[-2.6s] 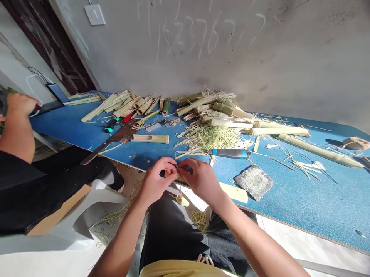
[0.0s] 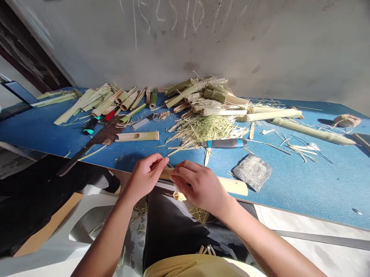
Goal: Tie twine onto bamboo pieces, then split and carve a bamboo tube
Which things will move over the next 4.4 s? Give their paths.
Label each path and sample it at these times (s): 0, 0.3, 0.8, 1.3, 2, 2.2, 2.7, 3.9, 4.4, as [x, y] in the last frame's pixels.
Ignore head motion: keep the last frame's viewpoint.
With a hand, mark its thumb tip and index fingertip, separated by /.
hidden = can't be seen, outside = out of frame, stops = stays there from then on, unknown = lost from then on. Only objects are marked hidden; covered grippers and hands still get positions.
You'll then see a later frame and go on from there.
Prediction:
left hand: [168, 159]/[161, 170] [170, 153]/[165, 164] [175, 153]/[171, 163] [176, 154]/[174, 164] [171, 150]/[168, 160] [171, 151]/[169, 161] [167, 150]/[163, 161] [170, 153]/[166, 163] [173, 146]/[170, 158]
right hand: [174, 177]/[173, 178] [176, 176]/[173, 176] [176, 172]/[176, 176] [178, 170]/[174, 166] [178, 173]/[176, 174] [178, 170]/[179, 176] [177, 172]/[175, 174] [178, 171]/[175, 173] [178, 171]/[179, 177]

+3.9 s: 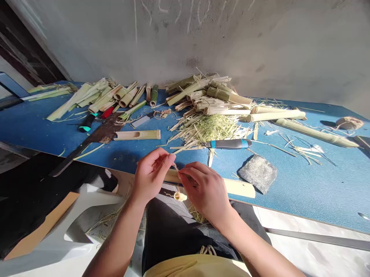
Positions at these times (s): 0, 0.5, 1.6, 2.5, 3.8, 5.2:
short piece of twine: [176, 167] [178, 163] [185, 171] [198, 165] [189, 168] [176, 169]
left hand: [174, 154]/[170, 165] [177, 148]/[174, 160] [179, 176]/[181, 175] [181, 174]/[181, 178] [179, 174]/[180, 178] [173, 171]/[176, 165]
right hand: [181, 173]/[178, 175] [182, 173]/[182, 179] [184, 169]/[182, 175] [198, 172]/[200, 188] [203, 150]/[198, 165] [180, 169]/[182, 172]

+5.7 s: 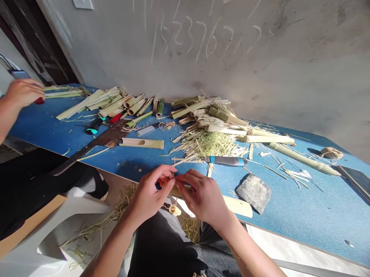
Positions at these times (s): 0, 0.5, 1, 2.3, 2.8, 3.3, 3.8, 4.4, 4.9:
short piece of twine: [175, 178] [177, 181] [176, 180] [183, 182] [187, 182] [188, 181] [189, 182] stops
left hand: [173, 178]/[176, 171] [170, 181]/[175, 178] [170, 181]/[176, 183] [181, 182]/[182, 183] [183, 183]/[182, 188] [183, 185]/[187, 187] [180, 186]/[183, 189] [181, 184]/[184, 187] [179, 187]/[181, 190]
right hand: [179, 182]/[174, 182] [181, 181]/[180, 186] [181, 182]/[179, 188] [185, 175]/[183, 186] [189, 176]/[189, 189] [192, 175]/[189, 183] [198, 175]/[194, 181] [201, 171]/[195, 179] [206, 172]/[199, 180]

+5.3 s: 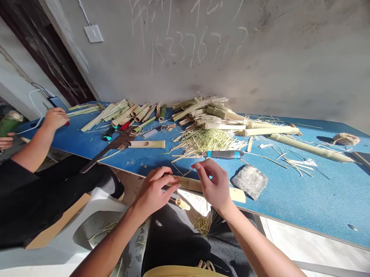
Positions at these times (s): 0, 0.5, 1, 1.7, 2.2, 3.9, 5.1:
flat bamboo slat: [197, 186] [191, 186] [194, 186] [205, 190] [198, 187] [215, 193] [216, 177]
short piece of twine: [186, 173] [192, 172] [198, 193] stops
notched bamboo tube: [147, 144] [147, 144] [147, 144] [147, 144] [147, 144] [147, 144] [158, 151]
left hand: [177, 183]/[178, 183] [173, 183]/[177, 177] [180, 185]/[181, 177] [189, 187]/[189, 181] [169, 176]/[173, 172] unknown
right hand: [196, 163]/[192, 172] [192, 175]/[189, 169] [201, 196]/[198, 185] [217, 202]/[212, 188] [222, 195]/[218, 191] [224, 200]/[220, 195] unknown

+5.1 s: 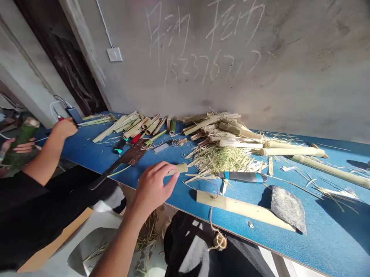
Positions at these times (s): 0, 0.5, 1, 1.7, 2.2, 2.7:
long tangled twine: [180, 142] [180, 142] [180, 142] [180, 142] [184, 140] outside
left hand: [178, 172]/[179, 171] [177, 168]/[173, 161] [175, 170]/[171, 162] [176, 165]/[174, 161] [185, 141]/[184, 141] [261, 260]/[250, 269]

